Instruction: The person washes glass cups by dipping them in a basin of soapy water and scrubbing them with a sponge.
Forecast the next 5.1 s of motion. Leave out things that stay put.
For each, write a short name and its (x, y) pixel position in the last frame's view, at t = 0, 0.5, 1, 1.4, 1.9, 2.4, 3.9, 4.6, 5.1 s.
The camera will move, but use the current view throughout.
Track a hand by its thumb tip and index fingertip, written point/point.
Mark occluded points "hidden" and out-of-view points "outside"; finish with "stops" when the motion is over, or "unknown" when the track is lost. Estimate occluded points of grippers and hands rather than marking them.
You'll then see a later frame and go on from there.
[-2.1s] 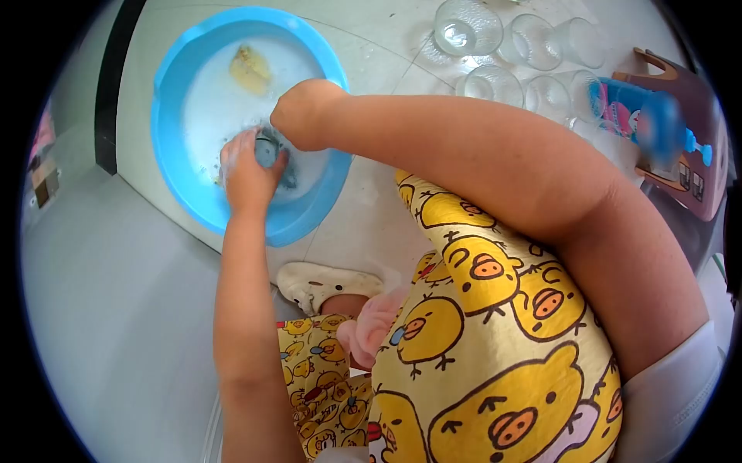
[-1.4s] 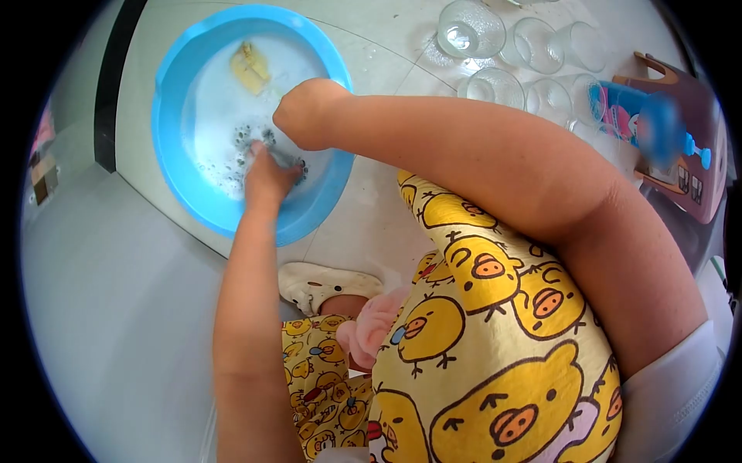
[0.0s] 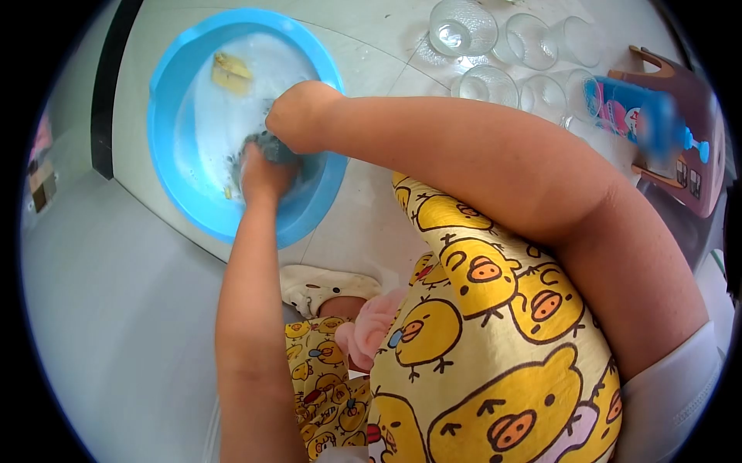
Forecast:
large textured clear glass: (271, 150) (267, 153) (268, 151) (257, 150) (229, 153) (214, 156) (234, 156) outside (364, 16)
left hand: (296, 161)/(259, 139) (287, 186)/(264, 142) (284, 184)/(264, 143) (289, 183)/(269, 138) (258, 169)/(204, 145) (225, 162)/(193, 151) (250, 164)/(209, 152) (339, 121)/(289, 93) (314, 124)/(290, 114)
right hand: (303, 135)/(304, 133) (299, 137)/(302, 135) (300, 136)/(303, 135) (299, 138)/(302, 137) (291, 139)/(286, 135) (276, 152)/(273, 125) (258, 128)/(262, 117) outside (413, 9)/(413, 14)

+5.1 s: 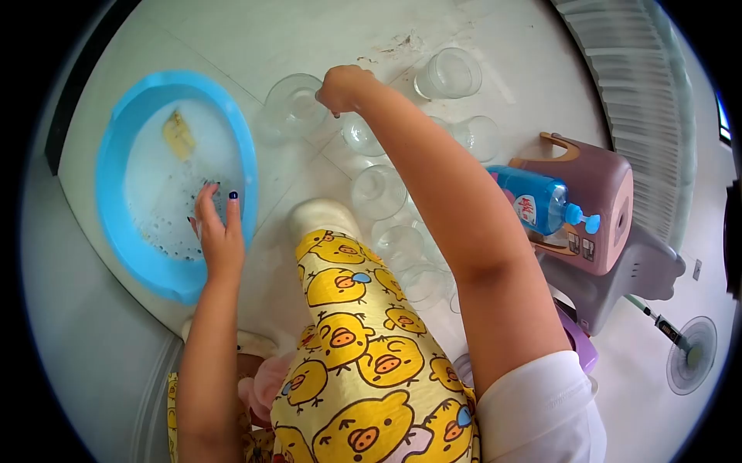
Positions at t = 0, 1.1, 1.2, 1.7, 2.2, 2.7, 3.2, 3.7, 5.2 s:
clear glass tumbler: (451, 73) (451, 73) (451, 73) (450, 72) (446, 68) (224, 194) (175, 230) (167, 238) (166, 238)
yellow sponge brush with handle: (179, 135) (179, 135) (179, 135) (179, 135) (179, 135) (179, 135) (179, 135) (175, 147) (151, 245)
left hand: (233, 200)/(216, 186) (234, 199)/(222, 189) (234, 199)/(221, 189) (231, 199)/(220, 187) (232, 202)/(215, 185) (246, 212)/(188, 158) (189, 248)/(141, 230) (179, 247)/(136, 236) (184, 253)/(141, 232)
right hand: (334, 107)/(334, 110) (366, 68)/(387, 47) (409, 59)/(451, 33) (430, 73)/(487, 58) (406, 89)/(495, 35) (231, 252)/(228, 113) (188, 189)/(193, 159) (211, 176)/(211, 164) (172, 226)/(174, 221)

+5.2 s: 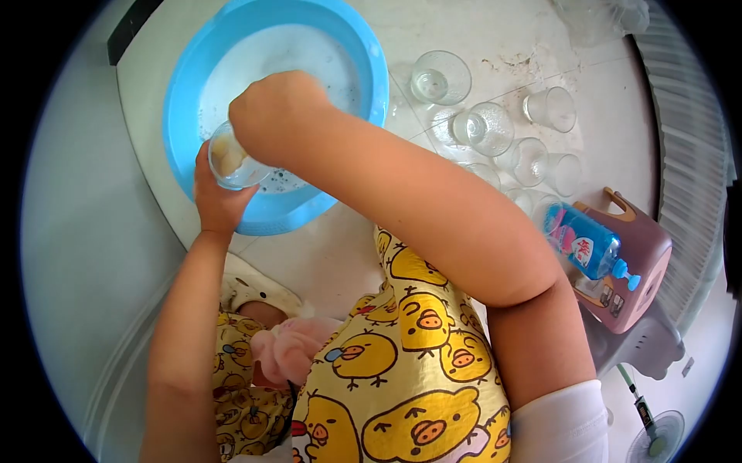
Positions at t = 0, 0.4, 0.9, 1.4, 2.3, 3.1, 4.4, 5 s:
yellow sponge brush with handle: (228, 154) (227, 158) (242, 145) (247, 168) (236, 150) (257, 153) (244, 153) (253, 152)
right hand: (275, 139)/(275, 136) (275, 149)/(276, 147) (291, 136)/(294, 136) (287, 160)/(291, 156) (293, 149)/(293, 153) (304, 142)/(306, 140) (280, 147)/(292, 147) (299, 156)/(296, 153)

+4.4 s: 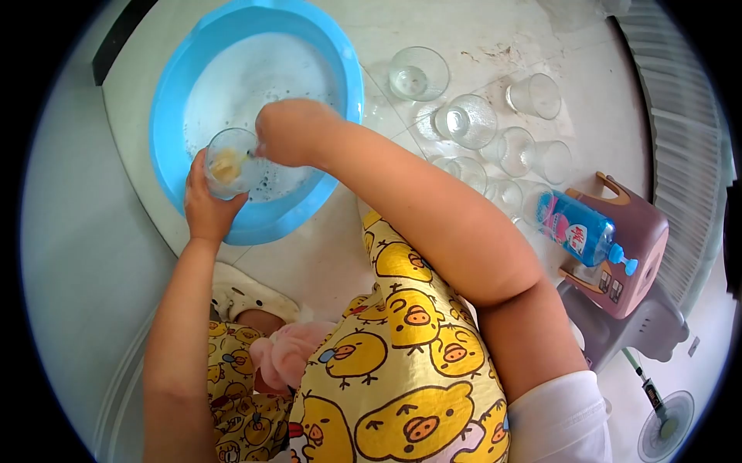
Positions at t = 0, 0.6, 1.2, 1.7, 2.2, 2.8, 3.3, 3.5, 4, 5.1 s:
yellow sponge brush with handle: (227, 164) (237, 162) (225, 162) (247, 157) (226, 168) (225, 162) (239, 154) (220, 166) (220, 154) (259, 111)
right hand: (261, 156)/(274, 155) (281, 163)/(278, 160) (266, 164)/(273, 157) (294, 146)/(300, 142) (272, 166)/(274, 161) (264, 158)/(271, 154) (290, 140)/(287, 138) (270, 163)/(270, 163) (270, 143)/(270, 138) (313, 110)/(320, 110)

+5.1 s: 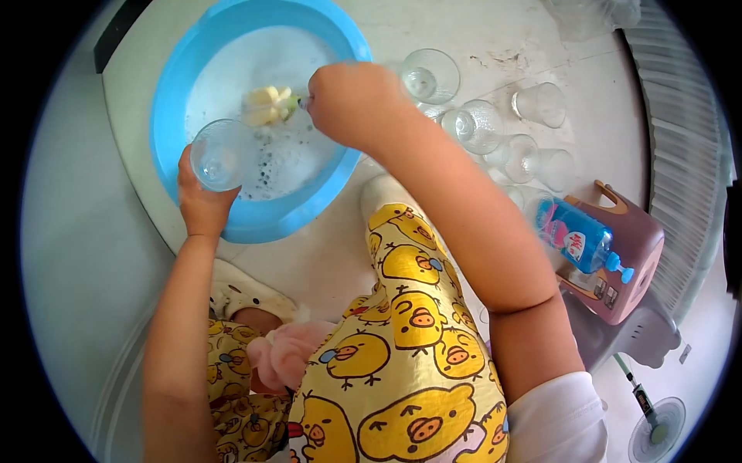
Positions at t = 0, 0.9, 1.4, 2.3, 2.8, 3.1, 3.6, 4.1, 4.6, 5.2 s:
yellow sponge brush with handle: (268, 105) (230, 171) (227, 165) (237, 149) (221, 166) (222, 156) (219, 169) (227, 159) (238, 147) (256, 118)
right hand: (324, 108)/(331, 108) (286, 173)/(284, 168) (267, 163)/(263, 160) (288, 138)/(286, 134) (270, 178)/(270, 166) (279, 163)/(275, 157) (271, 171)/(268, 168) (280, 145)/(283, 144) (298, 131)/(300, 131) (332, 98)/(331, 103)

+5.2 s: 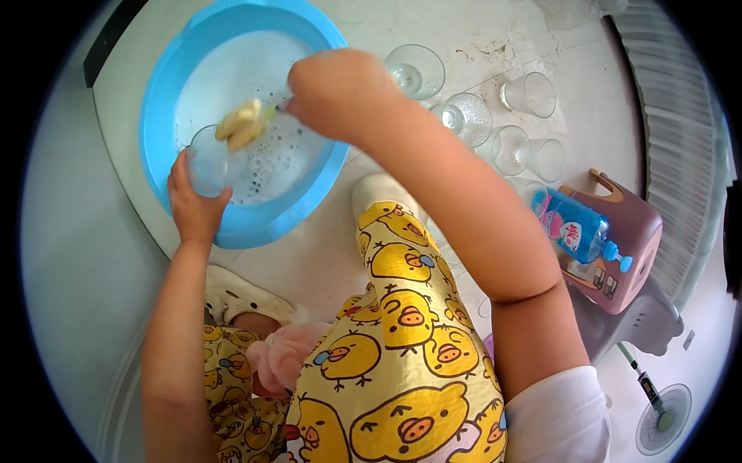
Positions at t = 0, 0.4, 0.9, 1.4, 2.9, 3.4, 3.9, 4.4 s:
clear glass tumbler: (212, 160) (226, 160) (247, 154) (226, 142) (261, 162) (249, 156) (221, 150) (166, 138)
yellow sponge brush with handle: (241, 124) (261, 65) (249, 64) (251, 62) (272, 57) (268, 55) (272, 69) (141, 41)
left hand: (223, 185)/(186, 148) (222, 190)/(201, 144) (255, 182)/(230, 148) (209, 131)/(229, 134) (251, 170)/(253, 160) (225, 178)/(215, 144) (205, 176)/(197, 149) (159, 179)/(148, 139)
right hand: (313, 100)/(312, 104) (300, 104)/(297, 95) (301, 111)/(302, 110) (290, 134)/(293, 115) (281, 161)/(287, 155) (276, 130)/(294, 90) (286, 121)/(287, 111) (167, 82)/(172, 71)

